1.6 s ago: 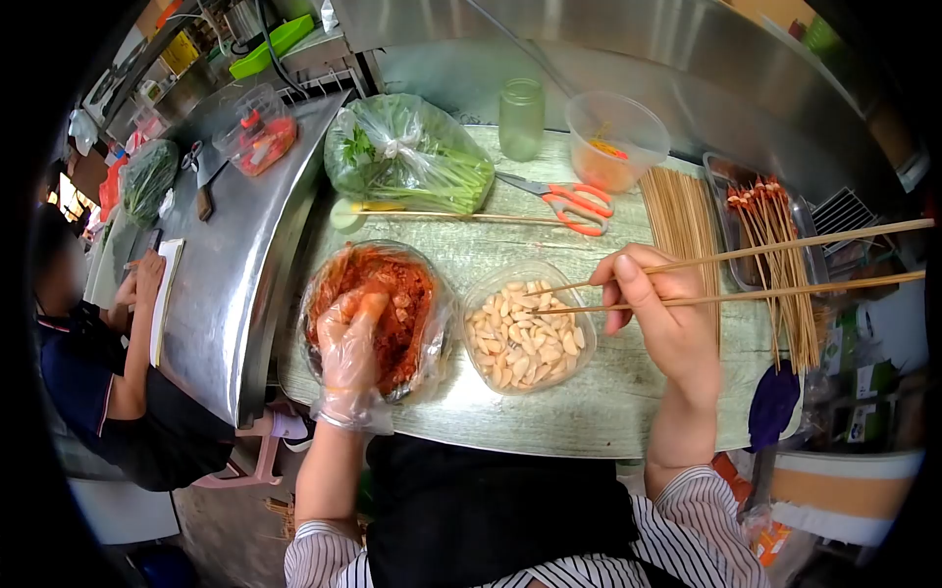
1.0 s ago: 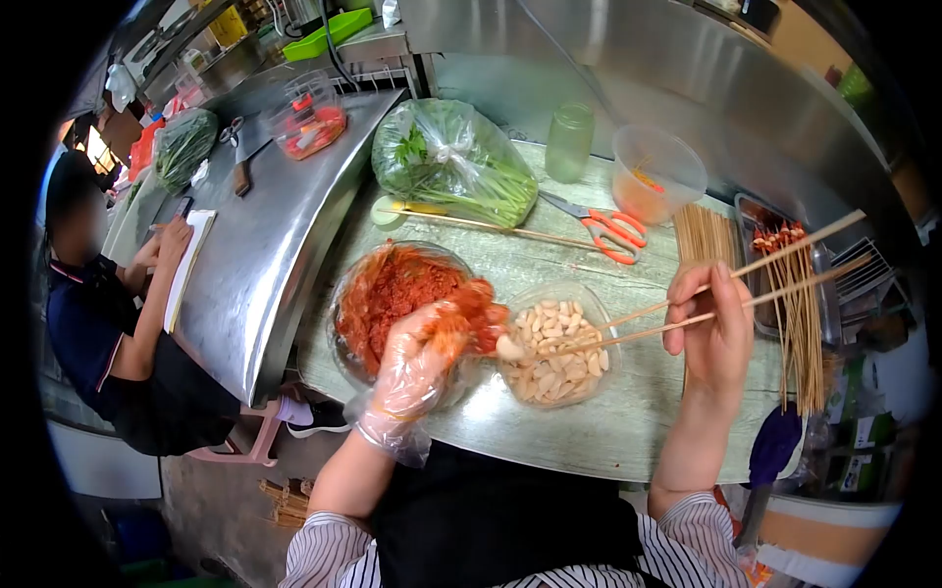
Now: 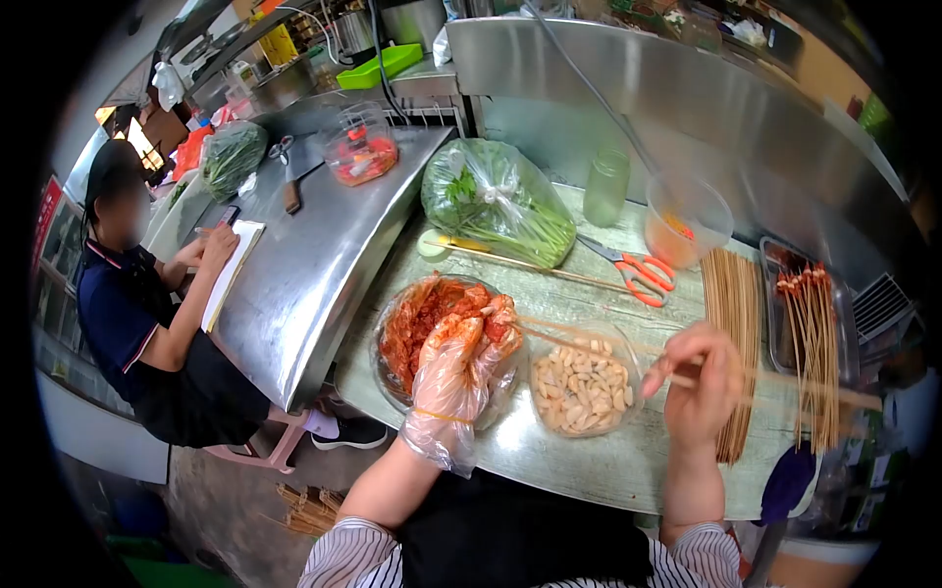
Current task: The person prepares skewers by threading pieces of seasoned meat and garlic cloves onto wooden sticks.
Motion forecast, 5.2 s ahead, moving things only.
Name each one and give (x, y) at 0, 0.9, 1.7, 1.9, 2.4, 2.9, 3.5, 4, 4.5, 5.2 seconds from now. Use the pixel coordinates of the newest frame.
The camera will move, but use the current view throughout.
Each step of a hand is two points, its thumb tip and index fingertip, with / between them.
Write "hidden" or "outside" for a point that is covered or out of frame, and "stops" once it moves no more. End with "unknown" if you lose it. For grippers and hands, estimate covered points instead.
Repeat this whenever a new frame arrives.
pair of wooden skewers: (662, 370) (612, 439) (616, 444) (616, 443) (613, 445) (591, 443) (518, 451) (492, 448) (503, 456) (514, 441)
piece of seasoned meat: (497, 320) (499, 318) (494, 316) (495, 316) (493, 318) (485, 323) (457, 329) (451, 333) (451, 334) (443, 331)
left hand: (467, 320)/(481, 300) (461, 324)/(482, 306) (462, 320)/(482, 300) (464, 319)/(484, 302) (463, 323)/(479, 304) (457, 327)/(469, 307) (438, 336)/(441, 319) (435, 336)/(443, 318) (436, 336)/(446, 318) (426, 330)/(429, 309)
right hand: (724, 342)/(678, 353) (628, 480)/(612, 440) (609, 466)/(595, 431) (605, 452)/(600, 429) (592, 452)/(591, 431) (559, 435)/(565, 425) (499, 438)/(498, 420) (465, 421)/(470, 387) (493, 438)/(477, 415) (492, 436)/(488, 414)

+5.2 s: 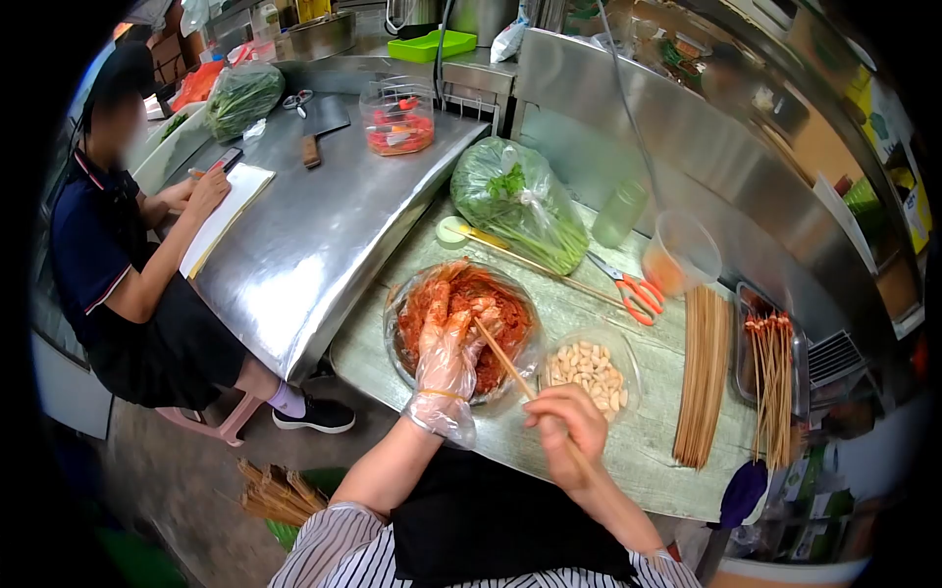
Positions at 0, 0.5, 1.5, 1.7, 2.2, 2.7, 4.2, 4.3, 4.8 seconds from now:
pair of wooden skewers: (553, 423) (583, 431) hidden hidden hidden hidden hidden hidden hidden
pair of wooden skewers: hidden hidden hidden hidden hidden hidden (723, 389) (737, 395) (742, 397)
left hand: (460, 312)/(459, 292) (459, 313)/(460, 292) (456, 314)/(451, 287) (467, 315)/(460, 287) (459, 318)/(457, 292) (460, 319)/(459, 292) (453, 306)/(458, 287) (441, 294)/(446, 277) (458, 323)/(453, 310)
right hand: (532, 419)/(531, 397) (567, 406)/(561, 389) (762, 379)/(753, 372) (716, 372)/(718, 370) (714, 384)/(723, 385) (741, 379)/(739, 387) (774, 386)/(736, 387) (778, 384)/(737, 385) (787, 385)/(743, 387)

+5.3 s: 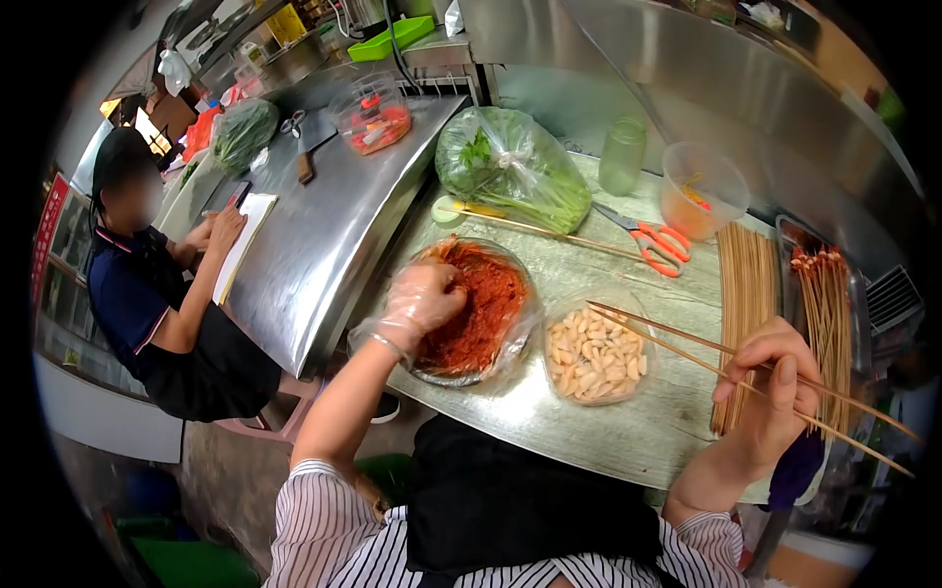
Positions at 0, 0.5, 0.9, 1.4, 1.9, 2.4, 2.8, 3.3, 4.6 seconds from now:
pair of wooden skewers: (760, 375) (763, 374) (761, 358) (764, 325) (746, 311) (722, 302) (756, 327) (769, 353) (719, 412)
piece of seasoned meat: (459, 288) (450, 269) (477, 287) (495, 298) (510, 312) (516, 315) (549, 322) (564, 310) (554, 271)
left hand: (459, 293)/(450, 286) (456, 272)/(463, 250) (463, 278)/(468, 245) (480, 289)/(481, 271) (502, 318)/(503, 291) (501, 316)/(511, 301) (531, 311)/(554, 304) (560, 320)/(566, 297) (528, 267)/(544, 247)
right hand: (794, 355)/(745, 360) (769, 342)/(728, 351) (751, 321)/(709, 331) (701, 289)/(674, 307) (668, 294)/(655, 317) (636, 300)/(628, 326) (756, 289)/(720, 317) (747, 313)/(712, 335) (683, 369)/(668, 365)

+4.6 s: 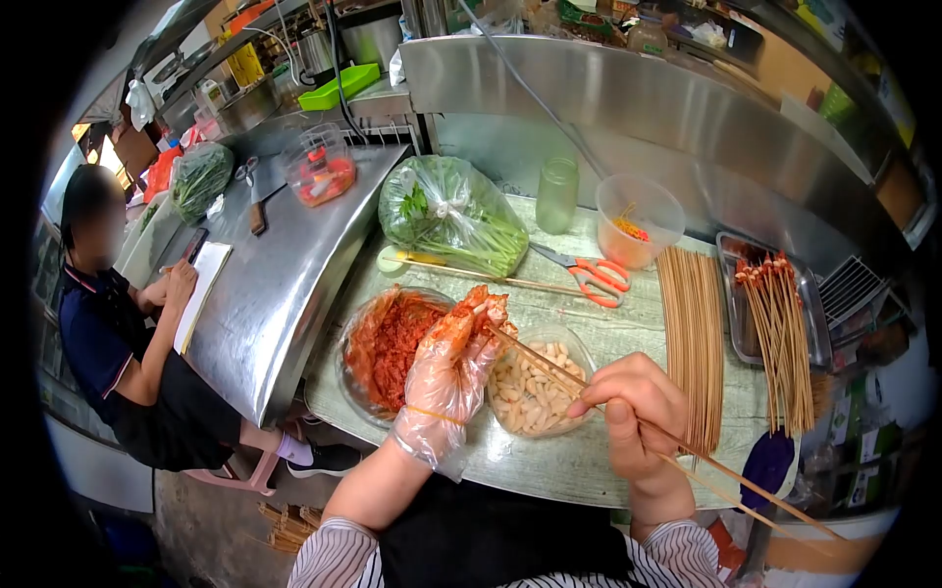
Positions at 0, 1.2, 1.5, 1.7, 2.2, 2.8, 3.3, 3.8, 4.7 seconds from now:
pair of wooden skewers: (648, 434) (603, 486) (546, 474) (545, 478) (529, 468) (721, 396) (777, 346) hidden hidden
piece of seasoned meat: (487, 316) (459, 331) (449, 340) (451, 339) (450, 341) (603, 274) (754, 277) hidden hidden
left hand: (461, 315)/(477, 293) (439, 324)/(455, 302) (427, 328)/(435, 301) (420, 331)/(429, 299) (430, 349)/(439, 321) (360, 320)/(363, 290) (378, 330)/(377, 305) (384, 335)/(384, 309) (397, 338)/(391, 314)
right hand: (605, 399)/(593, 396) (528, 429)/(535, 414) (497, 431)/(507, 416) (492, 432)/(500, 417) (482, 423)/(490, 409) (736, 411)/(726, 397) (792, 337)/(784, 326) (772, 338)/(760, 333) (714, 356)/(718, 363)

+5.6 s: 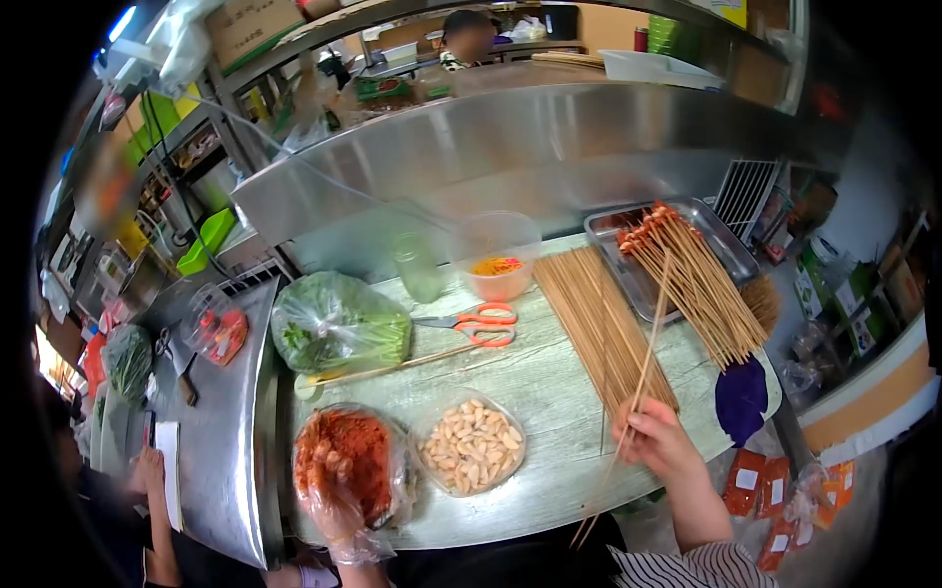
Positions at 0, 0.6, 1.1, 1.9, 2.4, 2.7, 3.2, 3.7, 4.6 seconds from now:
pair of wooden skewers: (636, 403) (522, 415) (490, 419) (587, 373) (550, 418) (511, 466) (427, 550) (502, 393) (504, 389)
right hand: (630, 415)/(619, 421) (605, 383)/(549, 412) (590, 392)/(554, 424) (540, 370)/(523, 430) (511, 421)/(523, 473) unknown

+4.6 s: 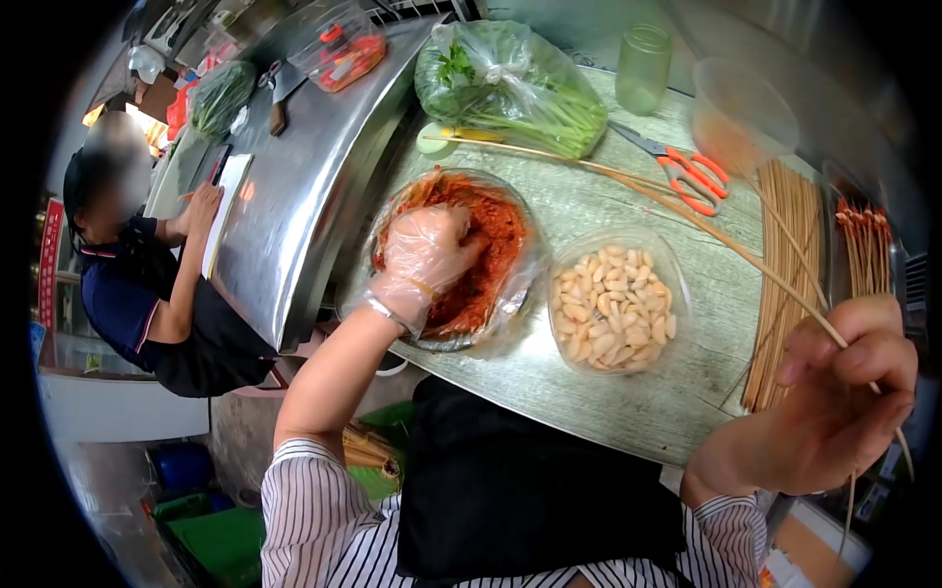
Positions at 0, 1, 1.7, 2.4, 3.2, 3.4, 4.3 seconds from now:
pair of wooden skewers: (827, 320) (831, 324) (812, 305) (717, 232) (677, 257) (679, 244) (729, 209)
piece of seasoned meat: hidden (468, 236) (429, 218) (439, 245) (466, 293) (476, 302) (468, 278)
left hand: (479, 241)/(453, 237) (467, 241)/(463, 229) (446, 223)/(455, 198) (453, 273)/(452, 217) (473, 321)/(479, 257) (480, 323)/(491, 275) (449, 302)/(467, 250)
right hand: (903, 403)/(846, 359) (903, 397)/(840, 364) (849, 290)/(776, 268) (741, 190)/(694, 207) (695, 212)/(643, 239) (695, 197)/(643, 224) (673, 167)/(644, 185)

